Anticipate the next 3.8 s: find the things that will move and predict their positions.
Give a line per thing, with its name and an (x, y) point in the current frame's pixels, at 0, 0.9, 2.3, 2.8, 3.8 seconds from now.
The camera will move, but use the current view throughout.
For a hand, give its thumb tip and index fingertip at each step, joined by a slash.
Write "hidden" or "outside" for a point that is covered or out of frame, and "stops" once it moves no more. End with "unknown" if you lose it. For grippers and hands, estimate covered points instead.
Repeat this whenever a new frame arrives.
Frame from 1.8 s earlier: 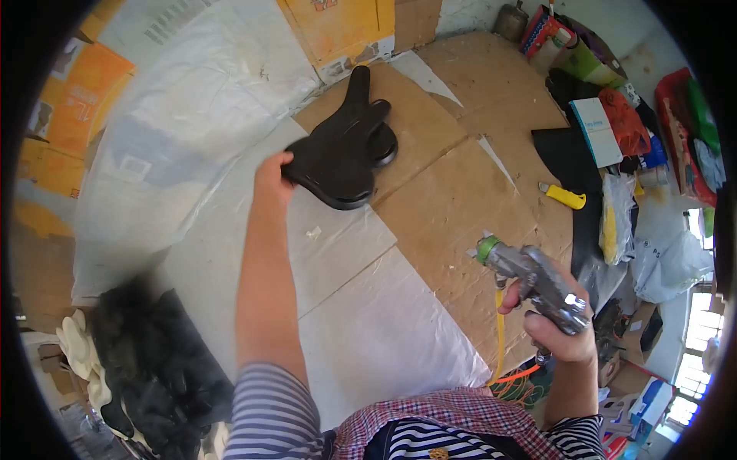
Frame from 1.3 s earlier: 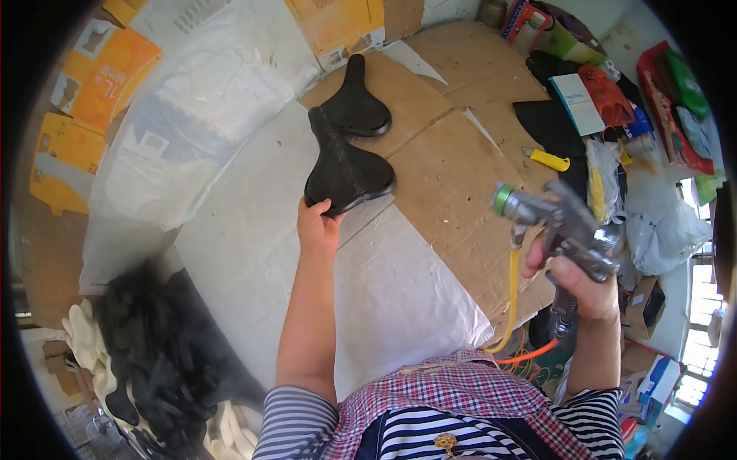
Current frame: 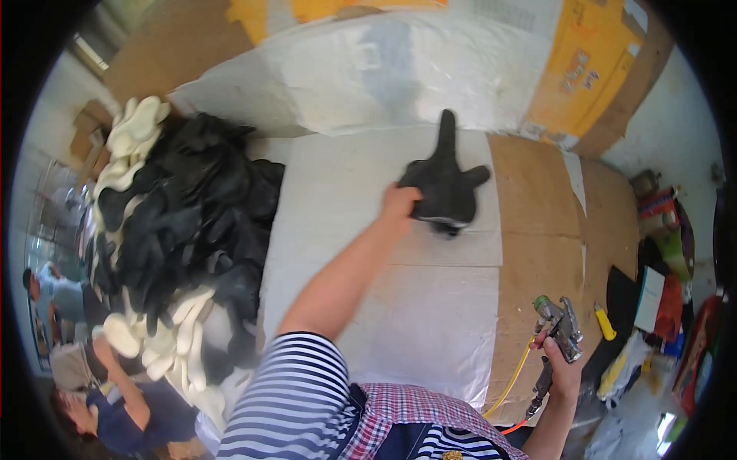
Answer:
metal spray gun: (560, 327) (543, 299) stops
large white woven sack: (212, 430) outside outside outside outside
cream foam saddle pad: hidden (211, 419) (169, 372) (253, 416) (253, 416)
left hand: (411, 190)/(406, 179) (278, 459)/(276, 457) outside outside outside
right hand: (547, 340)/(548, 329) (491, 303)/(488, 281) (194, 399)/(182, 400) (258, 446)/(258, 453) (277, 459)/(284, 445)

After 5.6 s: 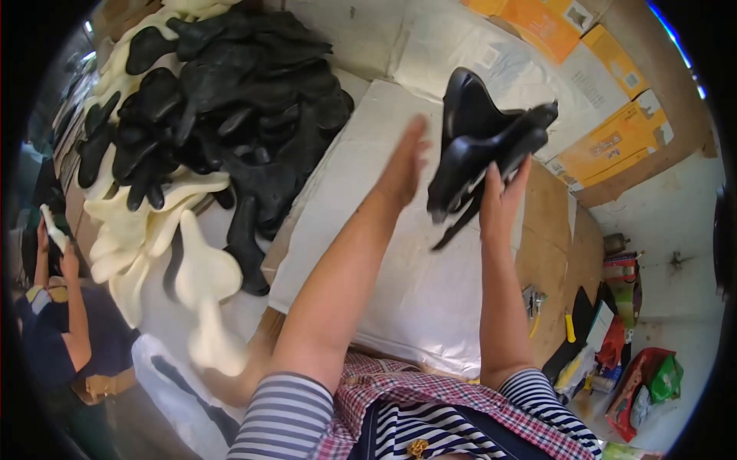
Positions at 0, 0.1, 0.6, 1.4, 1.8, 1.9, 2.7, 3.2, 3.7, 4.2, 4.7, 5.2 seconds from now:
bunch of black saddle shells: (484, 144) (483, 142) (460, 135) (460, 135) (460, 135) (460, 135) (460, 135) (460, 135) (460, 135) hidden hidden hidden
bunch of black saddle shells: hidden hidden hidden (251, 406) (257, 404) (263, 418) (258, 299) (462, 170) (475, 162) stops
bunch of black saddle shells: hidden hidden hidden hidden hidden hidden hidden hidden hidden (256, 404) (271, 397) (273, 400)
left hand: (416, 154)/(425, 146) (388, 155)/(386, 151) (219, 386)/(212, 378) (241, 418)/(246, 417) (233, 425)/(233, 426) (237, 422)/(235, 422) (268, 371)/(225, 340) (385, 213)/(368, 183) (227, 416)/(225, 413) (241, 414)/(245, 416) (247, 398)/(250, 411) (245, 404)/(251, 411)
right hand: (486, 177)/(511, 161) (483, 152)/(505, 141) (413, 180)/(411, 166) (223, 399)/(210, 380) (222, 416)/(213, 398) (221, 417)/(217, 401) (271, 365)/(266, 341) (485, 191)/(458, 192) (266, 314)/(259, 309) (245, 400)/(237, 381) (240, 381)/(225, 367) (238, 377)/(228, 368)

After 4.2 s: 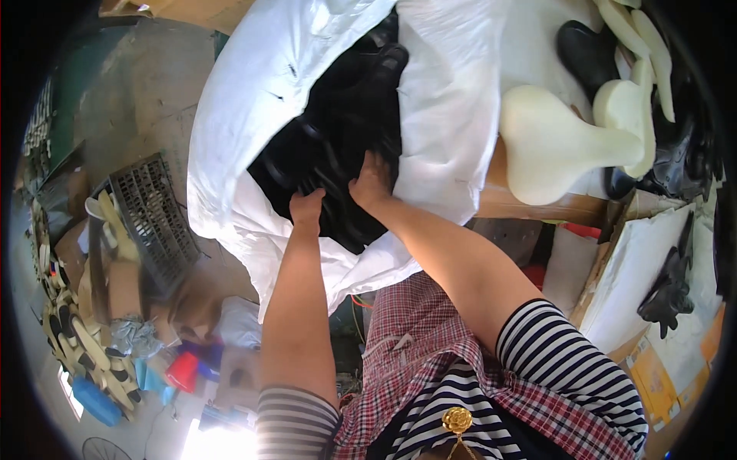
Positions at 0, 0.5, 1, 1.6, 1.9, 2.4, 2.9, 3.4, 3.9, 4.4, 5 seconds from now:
bunch of black saddle shells: (340, 184) (361, 192) (362, 198) (346, 209) (345, 229) (358, 201) (686, 343) (610, 303) (632, 317) stops
bunch of black saddle shells: hidden hidden hidden hidden hidden hidden hidden hidden hidden (328, 170) (341, 161)
left hand: (321, 185)/(316, 187) (340, 169)/(315, 181) (335, 176)/(322, 185) (322, 183)/(305, 178) (320, 187)/(301, 182) (364, 227)/(280, 177) (682, 367)/(696, 358) (676, 241)/(676, 216) (327, 204)/(317, 186) (327, 185)/(321, 185) (350, 178)/(341, 174)
right hand: (354, 177)/(370, 148) (367, 150)/(377, 120) (371, 144)/(373, 123) (351, 178)/(352, 147) (340, 196)/(340, 168) (413, 290)/(464, 257) (678, 346)/(676, 359) (640, 300)/(638, 307) (541, 247)/(545, 222) (343, 180)/(363, 152) (368, 175)/(376, 143)

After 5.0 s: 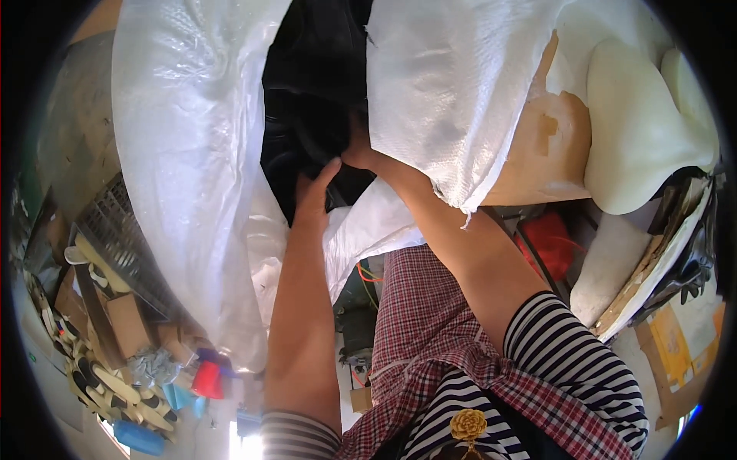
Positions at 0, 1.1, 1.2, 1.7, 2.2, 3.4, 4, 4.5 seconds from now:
bunch of black saddle shells: (317, 138) (221, 229) (209, 225) hidden (660, 303) (649, 301) stops
bunch of black saddle shells: hidden hidden hidden hidden hidden hidden (303, 172) (343, 199)
left hand: (333, 161)/(321, 154) (368, 431)/(277, 402) outside unknown
right hand: (357, 152)/(360, 107) (386, 377)/(456, 361) (444, 420)/(587, 413) unknown

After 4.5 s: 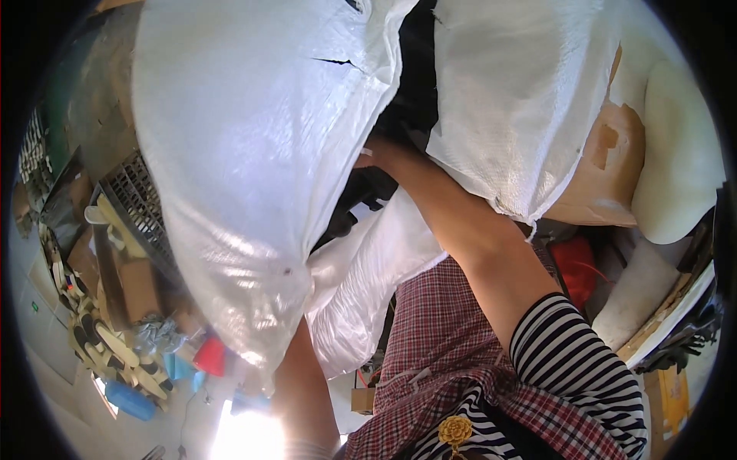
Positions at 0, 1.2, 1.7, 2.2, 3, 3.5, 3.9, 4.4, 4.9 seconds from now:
bunch of black saddle shells: (359, 190) (301, 212) (172, 357) hidden (689, 333) hidden hidden hidden hidden
bunch of black saddle shells: hidden hidden hidden hidden hidden hidden (306, 132) (291, 136) (271, 131)
left hand: (289, 230)/(292, 223) (267, 210)/(262, 202) (257, 391)/(183, 355) unknown
right hand: (323, 171)/(320, 125) (281, 209)/(273, 178) outside unknown

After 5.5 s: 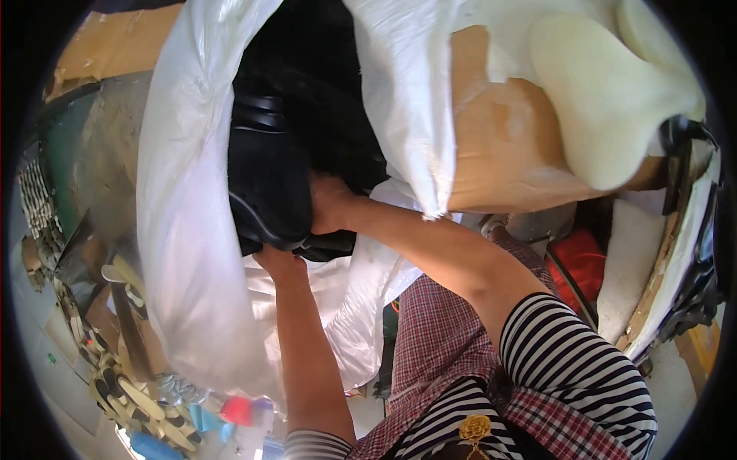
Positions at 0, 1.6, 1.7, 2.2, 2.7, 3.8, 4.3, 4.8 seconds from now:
metal spray gun: (649, 364) (649, 364) (649, 364) (651, 351) (630, 349) (632, 357) (618, 394) (649, 428)
bunch of black saddle shells: (274, 178) hidden hidden (693, 307) (694, 300) hidden hidden hidden
black saddle shell: hidden hidden hidden hidden (675, 319) (692, 328) hidden (699, 304)
left hand: (273, 224)/(260, 217) (710, 273)/(698, 249) unknown

